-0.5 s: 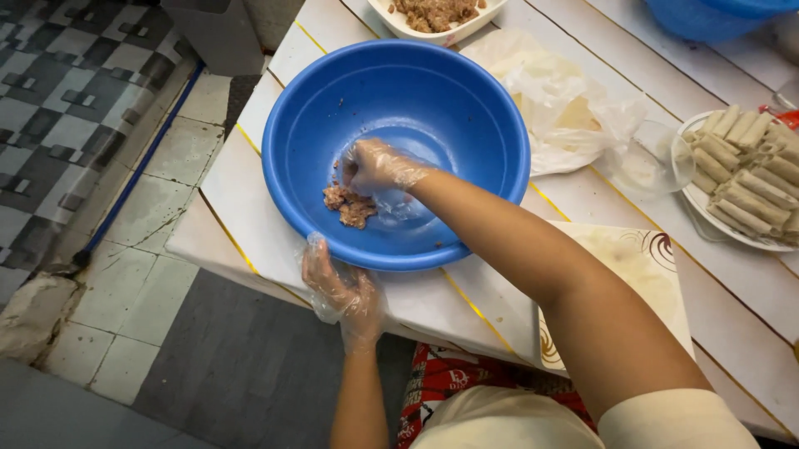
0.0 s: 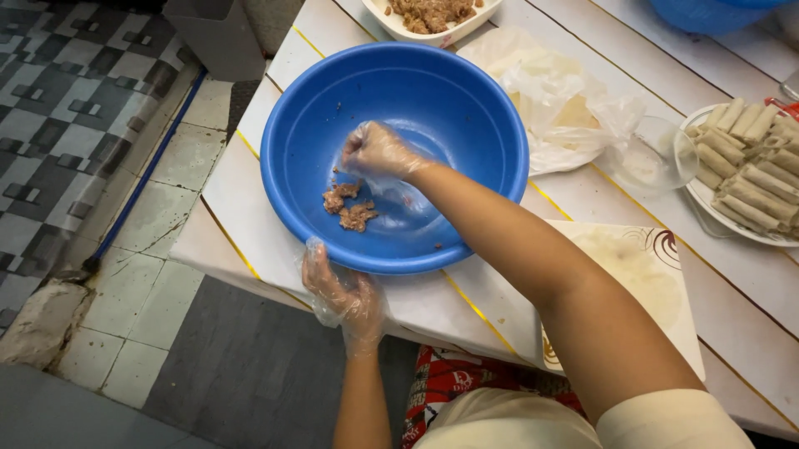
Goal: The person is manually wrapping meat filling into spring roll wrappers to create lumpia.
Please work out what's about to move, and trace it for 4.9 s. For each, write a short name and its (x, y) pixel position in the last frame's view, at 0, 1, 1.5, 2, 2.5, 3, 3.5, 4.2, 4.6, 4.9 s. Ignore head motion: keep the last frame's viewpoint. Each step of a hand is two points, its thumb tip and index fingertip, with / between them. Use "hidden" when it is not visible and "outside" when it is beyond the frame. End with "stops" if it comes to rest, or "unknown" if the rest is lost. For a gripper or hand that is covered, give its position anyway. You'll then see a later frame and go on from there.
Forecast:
small portion of meat filling: (348, 153) (343, 153) (330, 135) (675, 222) (660, 308) (644, 312) stops
left hand: (365, 271)/(317, 247) (360, 264)/(315, 244) (362, 270)/(316, 246) (342, 309)/(330, 302) (606, 309)/(616, 297) (630, 316)/(631, 310) (638, 314)/(630, 306) (622, 314)/(624, 310) stops
right hand: (345, 169)/(341, 168) (346, 167)/(343, 167) (325, 148)/(327, 148) (687, 222)/(675, 209) (655, 311)/(659, 298) (653, 321)/(653, 308) (658, 317)/(655, 307) stops

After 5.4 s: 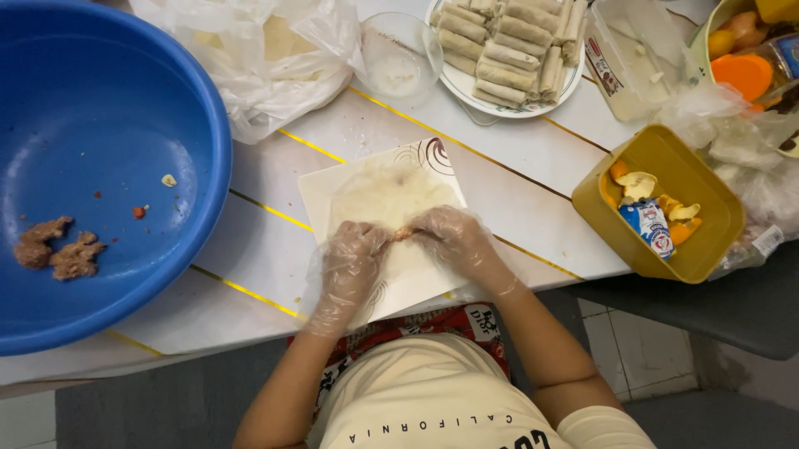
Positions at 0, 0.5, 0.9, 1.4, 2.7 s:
left hand: (388, 244)/(389, 241) (373, 230)/(370, 226) (401, 240)/(396, 234) (387, 240)/(394, 241) (394, 238)/(388, 233)
right hand: (401, 243)/(402, 228) (403, 243)/(391, 228) (407, 244)/(398, 225) (420, 236)/(412, 227) (414, 241)/(408, 226)

